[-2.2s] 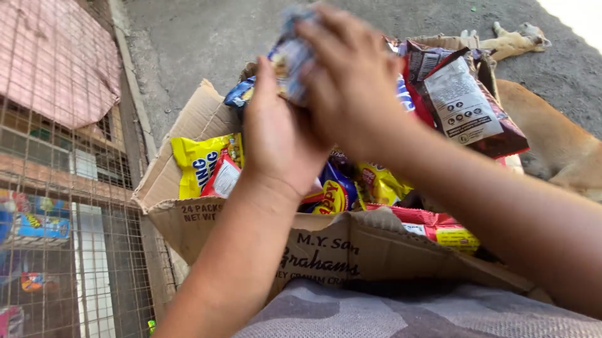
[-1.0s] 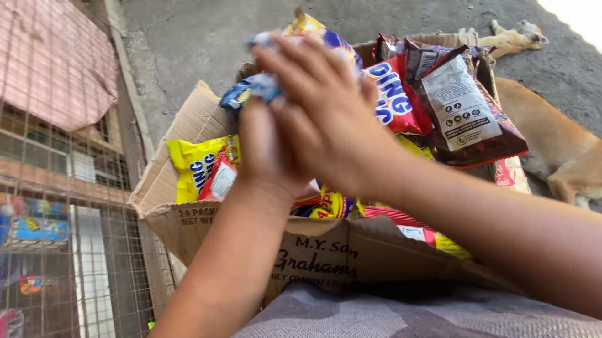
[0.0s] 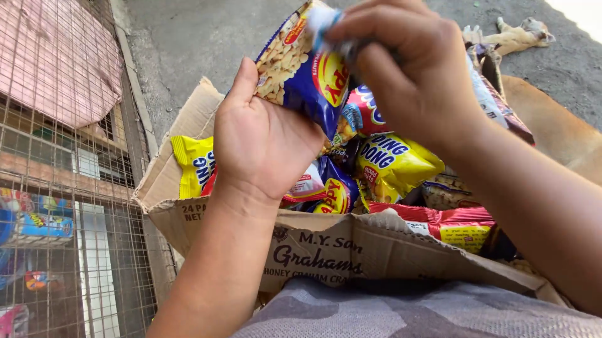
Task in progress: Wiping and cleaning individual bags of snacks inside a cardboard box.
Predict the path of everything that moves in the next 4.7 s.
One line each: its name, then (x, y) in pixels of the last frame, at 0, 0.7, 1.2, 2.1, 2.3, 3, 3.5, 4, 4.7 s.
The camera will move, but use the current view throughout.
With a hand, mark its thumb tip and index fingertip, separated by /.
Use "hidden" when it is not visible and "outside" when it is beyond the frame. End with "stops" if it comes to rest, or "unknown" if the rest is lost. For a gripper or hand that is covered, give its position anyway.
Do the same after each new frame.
blue and white checked cloth: (325, 28) (342, 25) (397, 7) (348, 73) (373, 56) (388, 49) (375, 56) (360, 58) (351, 81)
blue Happy peanuts bag: (309, 73) (320, 79) (369, 95) (312, 111) (319, 96) (325, 89) (320, 95) (310, 112) hidden
blue Happy peanuts bag: hidden hidden hidden hidden hidden hidden hidden (248, 133) (293, 103)
left hand: (248, 54)/(308, 29) (269, 61)/(326, 43) (321, 63)/(370, 49) (249, 51)/(265, 83) (238, 79)/(243, 102) (269, 155)/(258, 147) (245, 148)/(243, 139) (214, 113)/(227, 110) (244, 61)/(243, 50)
right hand: (364, 55)/(338, 48) (366, 56)/(340, 33) (355, 14)/(351, 6) (303, 99)/(349, 106) (328, 57)/(369, 102) (361, 40)/(388, 84) (342, 63)/(378, 100) (327, 78)/(344, 84) (325, 111)/(322, 116)

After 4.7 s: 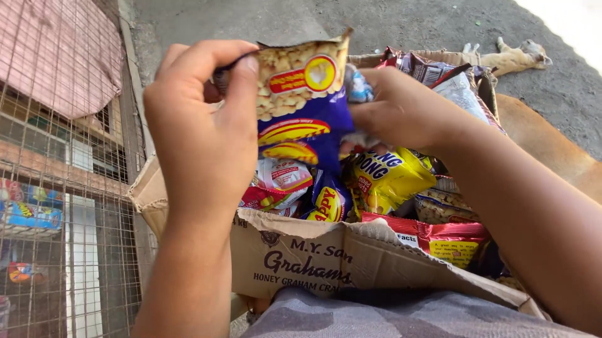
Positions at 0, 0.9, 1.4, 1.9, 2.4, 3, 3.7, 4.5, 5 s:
blue and white checked cloth: (357, 86) (454, 25) (353, 37) (318, 70) (320, 82) (305, 99) (318, 88) (329, 88) (315, 104)
blue Happy peanuts bag: (299, 105) (354, 55) (326, 97) (325, 109) hidden hidden (310, 105) (317, 106) (319, 109)
left hand: (253, 61)/(253, 50) (262, 18)/outside (328, 78)/(359, 67) (300, 61)/(348, 59) (296, 76)/(352, 74) (298, 75)/(350, 70) (289, 78)/(343, 72) (296, 79)/(350, 75) (299, 78)/(351, 74)
right hand: (330, 115)/(326, 119) (406, 18)/(380, 29) (344, 65)/(353, 36) (324, 93)/(321, 54) (334, 105)/(327, 72) (325, 122)/(316, 93) (335, 105)/(326, 79) (341, 104)/(334, 84) (337, 114)/(327, 94)

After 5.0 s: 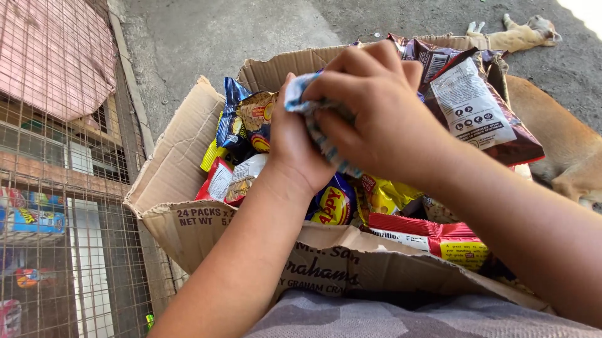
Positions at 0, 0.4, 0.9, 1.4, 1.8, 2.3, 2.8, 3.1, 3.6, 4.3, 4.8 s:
blue and white checked cloth: (307, 103) (319, 91) (314, 90) (309, 101) (336, 75) (326, 77) (297, 102) (336, 68) (304, 99) (339, 65) (307, 91)
blue Happy peanuts bag: (313, 106) (315, 109) (308, 109) (318, 112) (326, 115) (320, 116) (349, 49) (328, 115) (353, 49) (338, 113) (380, 76)
left hand: (290, 75)/(343, 68) (289, 73)/(344, 65) (287, 79)/(340, 69) (291, 78)/(340, 69) (288, 76)/(342, 66) (288, 80)/(338, 71) (287, 81)/(335, 73) (291, 77)/(342, 69) (298, 84)/(344, 76) (306, 81)/(354, 76) (307, 86)/(349, 79)
right hand: (331, 112)/(319, 91) (336, 108)/(325, 89) (330, 106)/(322, 86) (328, 108)/(320, 89) (345, 90)/(340, 69) (331, 104)/(326, 83) (321, 113)/(315, 92) (337, 95)/(331, 71) (330, 111)/(319, 91) (347, 92)/(341, 72) (329, 117)/(323, 97)

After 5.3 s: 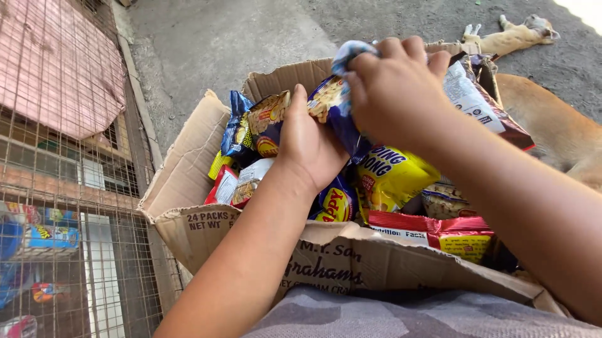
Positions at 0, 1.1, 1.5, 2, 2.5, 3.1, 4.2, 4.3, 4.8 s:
blue and white checked cloth: (350, 62) (367, 34) (301, 87) (295, 94) (356, 35) (355, 58) hidden hidden (444, 51)
blue Happy peanuts bag: (337, 109) (347, 106) (375, 85) (359, 84) (347, 119) (350, 128) (377, 83) (385, 85) (364, 102)
left hand: (298, 83)/(354, 76) (302, 82)/(354, 73) (318, 88)/(350, 74) (308, 92)/(324, 75) (307, 86)/(347, 77) (300, 94)/(344, 89) (330, 124)/(305, 60) (329, 126)/(335, 65) (344, 94)/(349, 104)
right hand: (347, 81)/(351, 73) (352, 69)/(359, 39) (304, 125)/(295, 84) (287, 144)/(280, 97) (343, 54)/(351, 47) (346, 84)/(350, 62) (390, 39)/(389, 36) (395, 38)/(389, 36) (412, 35)/(408, 52)

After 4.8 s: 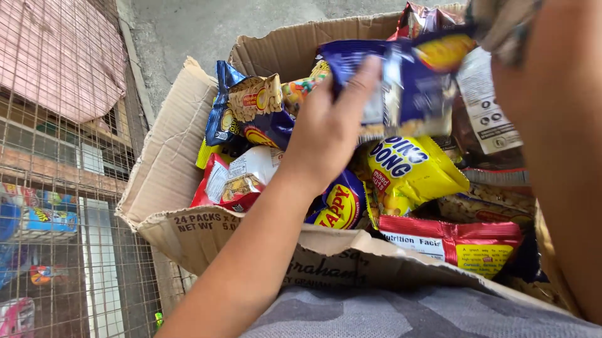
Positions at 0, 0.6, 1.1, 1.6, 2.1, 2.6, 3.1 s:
blue and white checked cloth: (503, 26) (332, 33) (357, 39) (315, 64) (330, 58) (365, 36) (331, 69)
blue Happy peanuts bag: (400, 86) (336, 95) (341, 97) (382, 44) (347, 116) (348, 104) (357, 89)
left hand: (377, 74)/(377, 89) (320, 57)/(356, 47) (323, 67)/(362, 66) (323, 70)/(359, 68) (327, 76)/(357, 72) (333, 74)/(361, 74) (326, 75)/(357, 72)
right hand: (464, 5)/(455, 27) (348, 69)/(335, 32) (367, 65)/(362, 30) (345, 109)/(325, 62) (361, 91)/(328, 59) (372, 78)/(357, 46) (352, 103)/(335, 69)

